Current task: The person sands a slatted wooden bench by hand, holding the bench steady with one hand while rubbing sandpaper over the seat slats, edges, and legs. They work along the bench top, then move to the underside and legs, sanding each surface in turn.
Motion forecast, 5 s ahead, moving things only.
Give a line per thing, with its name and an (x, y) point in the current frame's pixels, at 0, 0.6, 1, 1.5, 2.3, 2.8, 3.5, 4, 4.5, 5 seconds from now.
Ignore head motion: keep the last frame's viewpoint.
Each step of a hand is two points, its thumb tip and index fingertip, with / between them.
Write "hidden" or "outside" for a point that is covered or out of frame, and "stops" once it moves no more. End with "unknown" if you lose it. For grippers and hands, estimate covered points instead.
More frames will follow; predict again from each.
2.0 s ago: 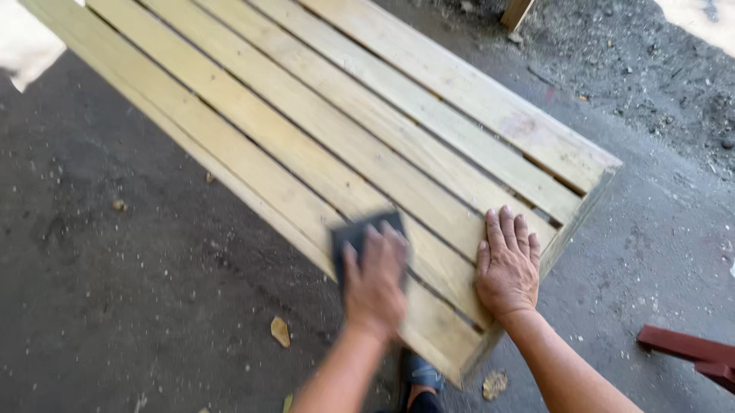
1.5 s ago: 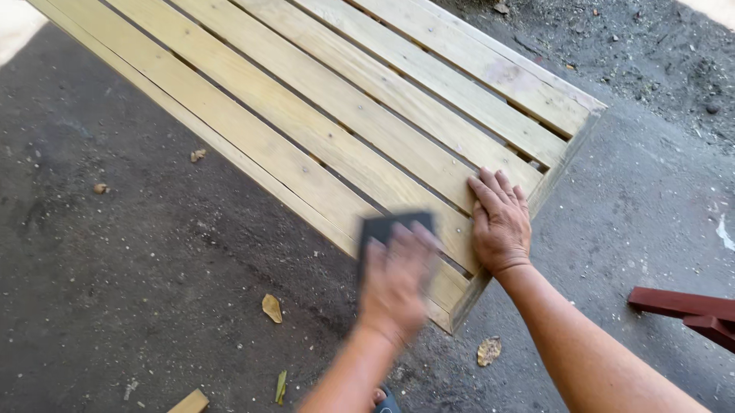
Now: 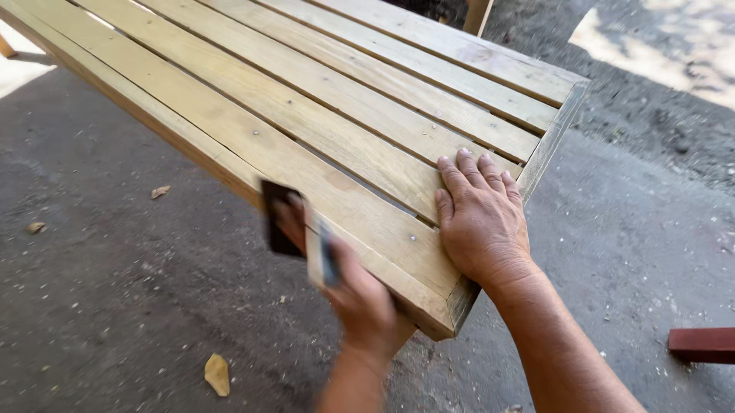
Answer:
dark folded sandpaper sheet: (296, 227) (279, 181) (398, 294) (367, 257) (403, 288) (405, 288) (408, 289) (406, 282) (402, 259) (411, 257)
left hand: (343, 256)/(307, 223) (328, 179)/(288, 149) (438, 303)/(408, 270) (368, 271)/(374, 257) (407, 289)/(414, 273) (417, 295)/(425, 291) (408, 287)/(419, 289) (418, 264)/(433, 259) (428, 253)/(442, 257) (431, 259)/(448, 259)
right hand: (438, 189)/(445, 155) (416, 188)/(426, 146) (427, 194)/(429, 153) (416, 220)/(432, 166) (405, 224)/(423, 175) (398, 311)/(386, 291) (417, 302)/(401, 287) (404, 286)/(397, 269) (396, 296)/(393, 277) (396, 298)/(393, 279)

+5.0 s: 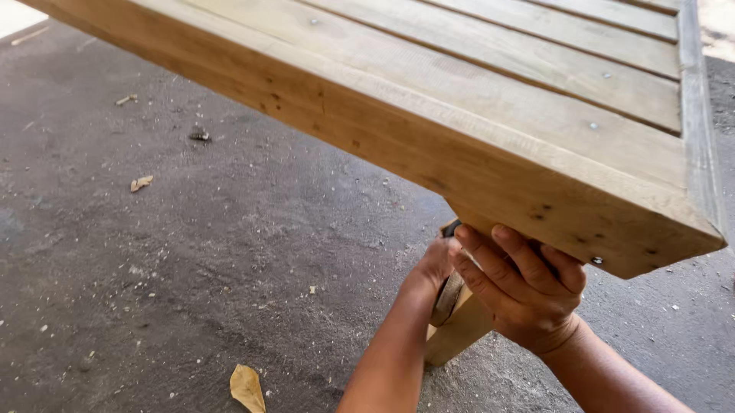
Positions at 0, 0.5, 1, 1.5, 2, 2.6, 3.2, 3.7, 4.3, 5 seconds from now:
dark folded sandpaper sheet: (450, 229) (445, 276) (439, 288) (427, 266) (440, 281) (417, 319) (417, 317) (416, 309) stops
left hand: (476, 227)/(491, 227) (463, 264)/(464, 284) (435, 298)/(427, 278) (429, 286)/(436, 281) (439, 270)/(446, 275) (428, 304)/(438, 289) (429, 304)/(438, 290) (429, 290)/(437, 286) (418, 310)/(426, 303) (426, 296)/(442, 298)
right hand: (465, 267)/(456, 245) (475, 257)/(464, 243) (476, 252)/(468, 240) (475, 248)/(464, 238) (475, 252)/(465, 240) (474, 254)/(463, 244) (467, 255)/(458, 244) stops

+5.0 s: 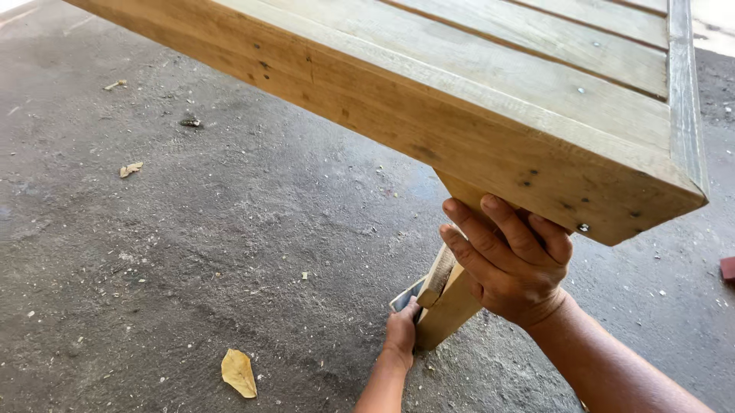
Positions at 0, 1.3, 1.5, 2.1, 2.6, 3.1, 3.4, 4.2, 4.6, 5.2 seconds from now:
dark folded sandpaper sheet: (408, 298) (433, 233) (422, 255) (441, 207) (439, 214) (438, 221) (438, 225) (423, 249) (437, 247) (434, 241)
left hand: (420, 284)/(436, 287) (448, 227)/(458, 226) (446, 252)/(457, 239) (489, 205)/(499, 195) (481, 237)/(486, 229) (480, 229)/(490, 226) (472, 215)/(488, 219) (441, 232)/(463, 231) (438, 232)/(459, 219) (434, 230)/(443, 215)
right hand: (457, 239)/(448, 227) (455, 248)/(447, 230) (454, 245)/(445, 232) (456, 249)/(448, 236) (452, 249)/(447, 235) (452, 254)/(445, 239) (452, 256)/(444, 238) (457, 265)/(439, 254) (499, 272)/(480, 271) (524, 211)/(524, 202)

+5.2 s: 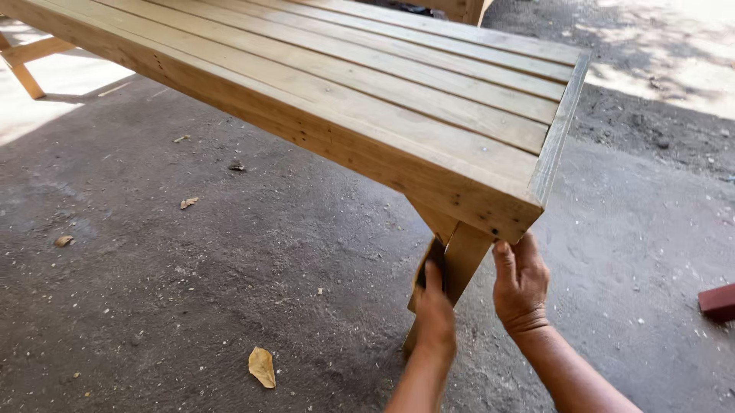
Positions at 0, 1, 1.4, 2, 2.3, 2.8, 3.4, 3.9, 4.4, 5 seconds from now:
dark folded sandpaper sheet: (431, 266) (425, 266) (425, 257) (404, 234) (419, 230) (430, 263) (409, 315) (409, 318) (397, 333) (384, 340)
left hand: (429, 256)/(439, 245) (415, 252)/(431, 246) (413, 239)/(430, 224) (382, 210)/(406, 193) (446, 252)/(418, 223) (466, 273)/(433, 250) (420, 291)/(389, 280) (419, 302)/(392, 292) (395, 316)/(395, 314) (390, 323)/(390, 312)
right hand: (502, 240)/(504, 233) (489, 236)/(494, 221) (488, 240)/(490, 223) (489, 244)/(492, 227) (489, 243)/(498, 225) (492, 244)/(465, 234) (480, 242)/(454, 230) (471, 251)/(447, 242) (464, 257)/(440, 252) (462, 264)/(443, 260)

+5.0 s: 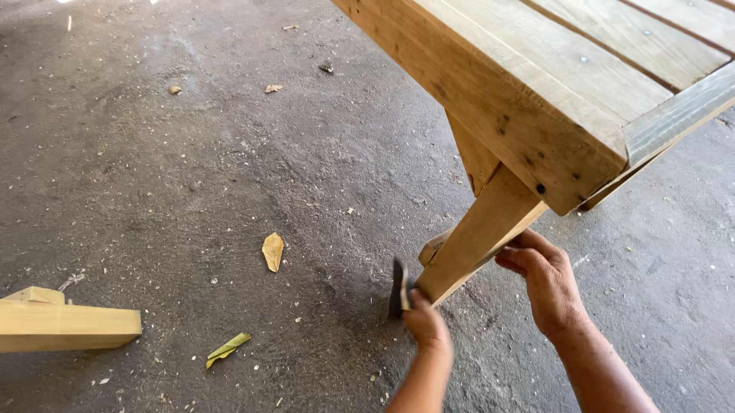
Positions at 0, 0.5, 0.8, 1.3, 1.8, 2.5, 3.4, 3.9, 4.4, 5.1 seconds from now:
dark folded sandpaper sheet: (400, 289) (399, 288) (405, 282) (406, 274) (410, 263) (408, 273) (397, 281) (446, 205) (449, 213) (465, 214)
left hand: (411, 276)/(418, 267) (409, 270)/(415, 265) (409, 264)/(398, 257) (425, 254)/(412, 239) (430, 247)/(419, 243) (422, 258)/(409, 242) (408, 272)/(422, 274) (472, 225)/(457, 196) (485, 224)/(467, 189) (516, 237)/(494, 189)
right hand: (516, 249)/(496, 236) (514, 261)/(492, 232) (511, 259)/(491, 231) (504, 260)/(486, 229) (507, 260)/(488, 224) (503, 267)/(488, 228) (492, 264)/(482, 224) (486, 251)/(480, 227) (483, 247)/(478, 235) (494, 245)/(486, 229)

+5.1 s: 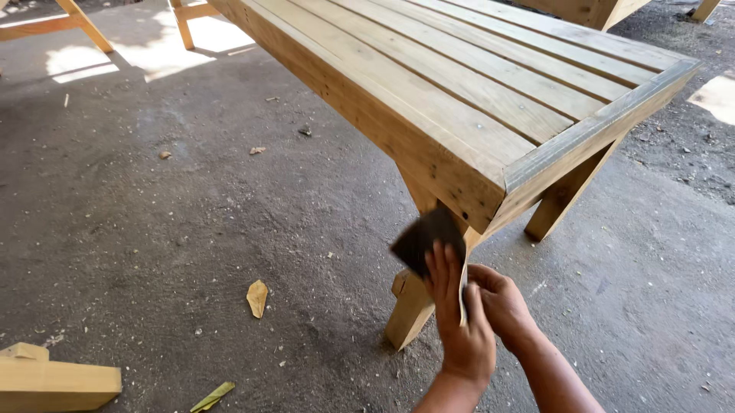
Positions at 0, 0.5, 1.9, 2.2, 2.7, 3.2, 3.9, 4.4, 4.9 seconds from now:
dark folded sandpaper sheet: (430, 247) (409, 279) (486, 259) (506, 286) (549, 287) (448, 314) (494, 271) (505, 267) (492, 271)
left hand: (474, 263)/(452, 224) (440, 284)/(415, 261) (496, 295)/(519, 258) (494, 299)/(501, 290) (442, 280)/(443, 277) (407, 246)/(433, 256) (430, 246)/(443, 249) (448, 263)/(446, 250) (468, 256)/(433, 220)
right hand: (464, 277)/(456, 263) (480, 285)/(465, 261) (494, 262)/(479, 249) (550, 269)/(501, 268) (556, 287)/(542, 273) (447, 297)/(472, 279) (489, 271)/(498, 251) (528, 256)/(497, 242) (512, 242)/(475, 241)

